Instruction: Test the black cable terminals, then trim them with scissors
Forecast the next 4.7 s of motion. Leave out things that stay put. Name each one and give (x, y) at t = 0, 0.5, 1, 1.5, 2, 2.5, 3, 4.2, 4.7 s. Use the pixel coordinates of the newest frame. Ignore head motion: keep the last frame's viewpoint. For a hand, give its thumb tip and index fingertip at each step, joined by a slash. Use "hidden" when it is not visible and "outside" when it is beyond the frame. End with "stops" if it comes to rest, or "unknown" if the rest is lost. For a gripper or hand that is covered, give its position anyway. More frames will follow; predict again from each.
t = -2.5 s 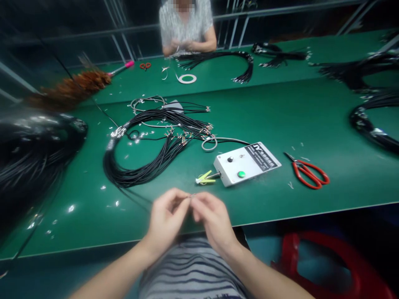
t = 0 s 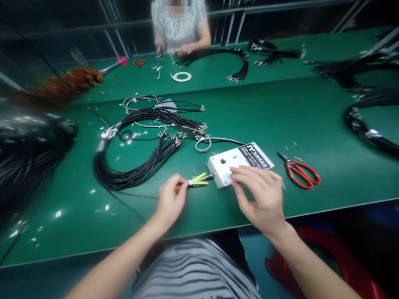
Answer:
black cable with metal terminals: (131, 194) (125, 204) (126, 202) (127, 199) (130, 196) (130, 196) (130, 197) (130, 196) (128, 201)
left hand: (187, 184)/(187, 189) (181, 186)/(180, 191) (182, 188)/(179, 194) (185, 188)/(183, 194) (185, 183)/(185, 188) (186, 182)/(186, 187) (186, 182)/(186, 187) (186, 182)/(187, 186) (181, 183)/(180, 187)
right hand: (230, 185)/(225, 179) (239, 190)/(235, 186) (213, 193)/(207, 186) (204, 180)/(199, 176) (202, 175)/(200, 177) (211, 182)/(208, 171) (200, 177)/(196, 177) (220, 181)/(214, 174) (239, 188)/(236, 185)

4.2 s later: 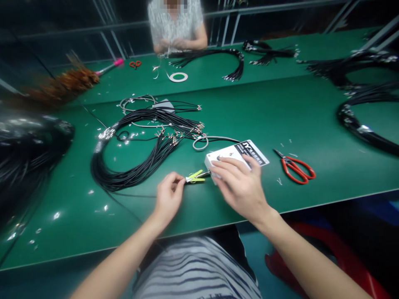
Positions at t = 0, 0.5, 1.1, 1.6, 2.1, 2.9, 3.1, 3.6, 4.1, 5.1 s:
yellow-green spring clip: (195, 177) (195, 177) (194, 180) (193, 180) (193, 180) (196, 178) (196, 178) (194, 181) (189, 171) (190, 173)
left hand: (184, 180)/(185, 184) (179, 181)/(178, 185) (181, 184)/(179, 188) (182, 182)/(181, 187) (184, 181)/(185, 186) (184, 182)/(185, 187) (180, 183)/(179, 188) (180, 189)/(179, 193) (180, 178)/(179, 183) (181, 174)/(181, 179)
right hand: (217, 178)/(211, 171) (236, 184)/(233, 181) (198, 180)/(194, 175) (199, 177)/(195, 174) (199, 175)/(197, 176) (237, 189)/(233, 189) (237, 187)/(232, 187) (201, 180)/(195, 174) (193, 175)/(189, 168) (198, 167)/(197, 170)

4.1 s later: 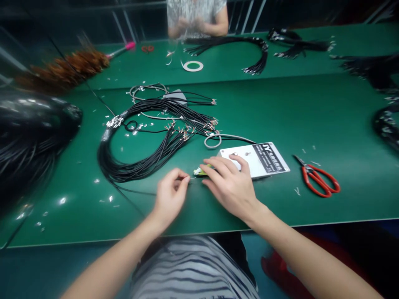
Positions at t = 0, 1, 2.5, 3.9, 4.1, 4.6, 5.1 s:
right hand: (205, 176)/(201, 168) (210, 167)/(208, 170) (253, 190)/(246, 189) (208, 176)/(204, 169) (210, 173)/(205, 168) (209, 171)/(206, 169) (258, 187)/(253, 189)

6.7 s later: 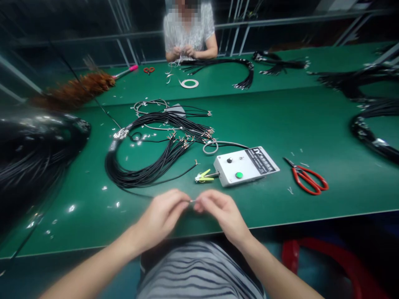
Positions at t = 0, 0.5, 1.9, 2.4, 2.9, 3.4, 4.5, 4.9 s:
black cable with metal terminals: (133, 193) (133, 192) (135, 189) (136, 192) (138, 191) (141, 191) (145, 191) (144, 190)
left hand: (187, 204)/(193, 207) (186, 201)/(188, 205) (189, 187)/(188, 189) (187, 188)/(187, 193) (191, 195)/(192, 202) (191, 182)/(190, 188) (193, 179)/(194, 185) (193, 179)/(194, 185)
right hand: (201, 197)/(197, 204) (194, 199)/(194, 198) (189, 189)/(190, 197) (198, 191)/(195, 184) (199, 195)/(197, 195) (207, 175)/(205, 175) stops

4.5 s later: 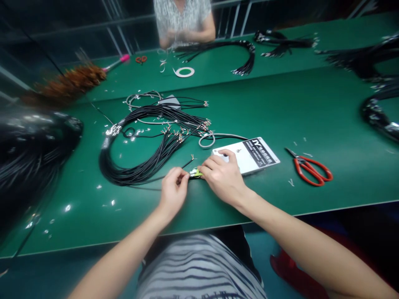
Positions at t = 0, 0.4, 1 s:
right hand: (203, 169)/(201, 171) (204, 169)/(202, 172) (246, 177)/(239, 173)

